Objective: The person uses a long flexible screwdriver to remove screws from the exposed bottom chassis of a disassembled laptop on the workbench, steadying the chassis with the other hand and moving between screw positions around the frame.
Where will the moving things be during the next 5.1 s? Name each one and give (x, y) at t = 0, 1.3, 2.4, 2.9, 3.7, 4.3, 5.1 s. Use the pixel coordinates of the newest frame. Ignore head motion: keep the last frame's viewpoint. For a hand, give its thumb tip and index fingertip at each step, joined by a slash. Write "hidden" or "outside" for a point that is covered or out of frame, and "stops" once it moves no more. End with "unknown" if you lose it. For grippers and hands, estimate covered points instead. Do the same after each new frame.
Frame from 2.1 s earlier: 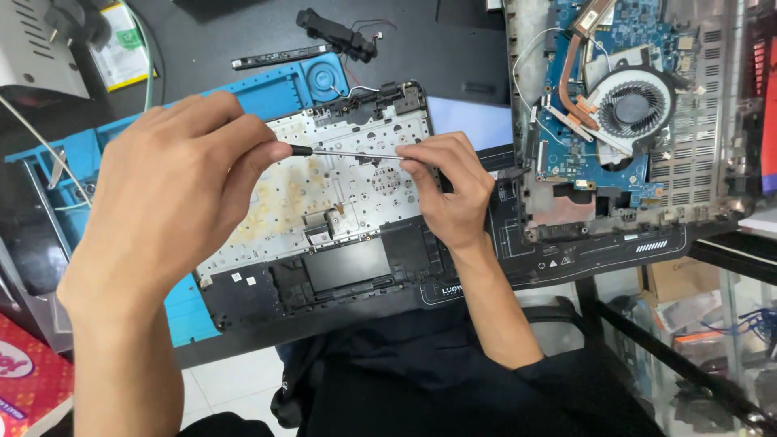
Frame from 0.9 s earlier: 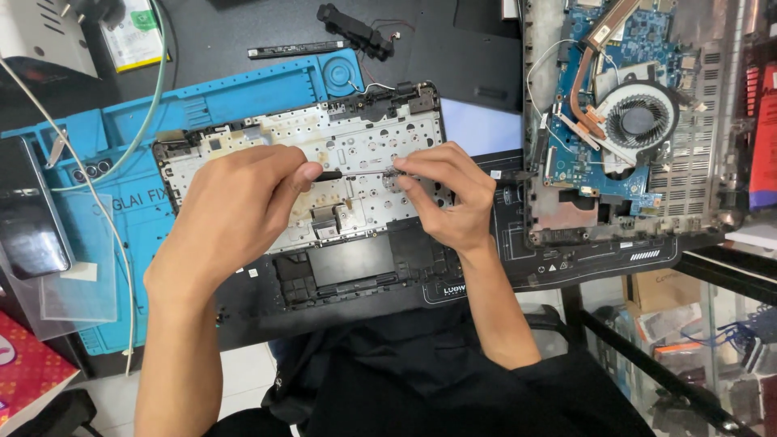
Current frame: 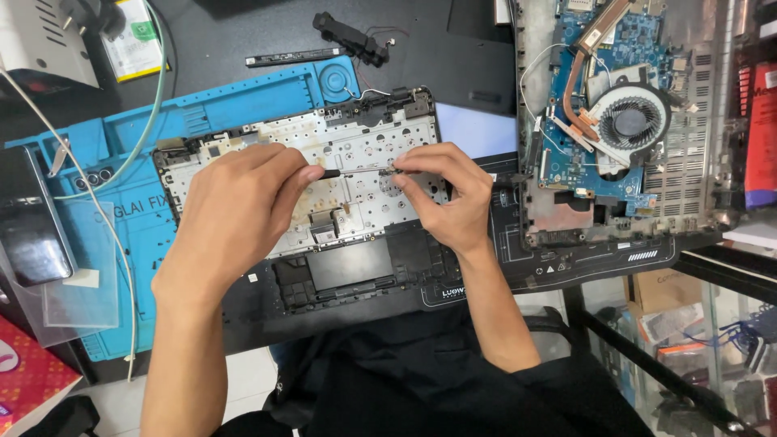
long black-handled screwdriver: (345, 172) (331, 156) (337, 163) (359, 97) hidden hidden hidden
left hand: (315, 172)/(298, 178) (286, 156)/(264, 163) (295, 166)/(275, 161) (340, 95)/(306, 94) (406, 74)/(439, 37) (416, 72)/(442, 40) (426, 64)/(426, 64)
right hand: (396, 177)/(402, 163) (436, 154)/(435, 158) (409, 164)/(423, 155) (415, 148)/(426, 117) (413, 150)/(423, 109) (417, 154)/(425, 124) (417, 154)/(426, 119)

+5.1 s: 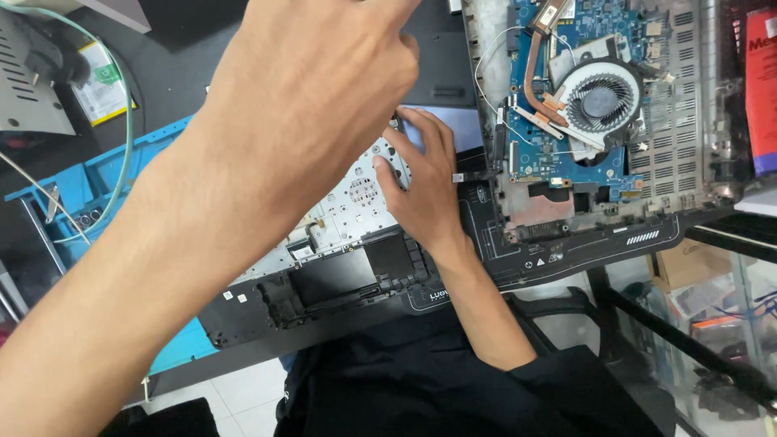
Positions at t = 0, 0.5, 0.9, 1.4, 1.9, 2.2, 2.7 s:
left hand: (336, 81)/(334, 81) (339, 50)/(325, 65) (361, 64)/(348, 71) (357, 52)/(351, 63) (356, 45)/(337, 72) (351, 48)/(345, 64) (339, 37)/(334, 50)

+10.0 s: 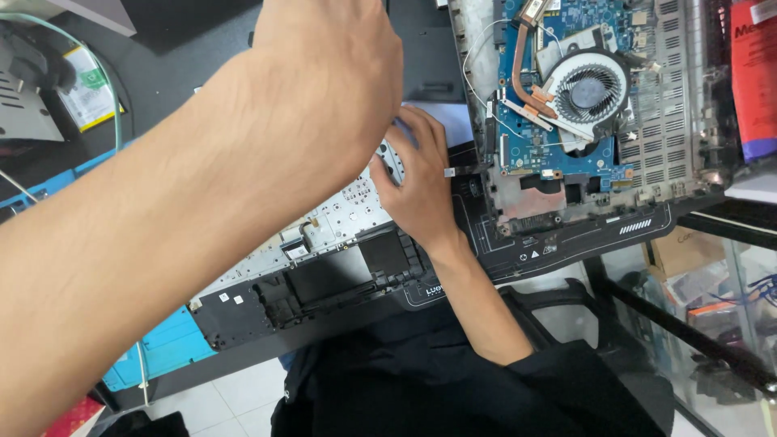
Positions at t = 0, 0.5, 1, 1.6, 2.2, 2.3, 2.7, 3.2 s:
left hand: (349, 82)/(346, 82) (338, 62)/(334, 62) (306, 75)/(302, 75) (333, 72)/(325, 73) (353, 76)/(342, 78) (357, 85)/(353, 85) (321, 110)/(342, 81) (311, 118)/(333, 93)

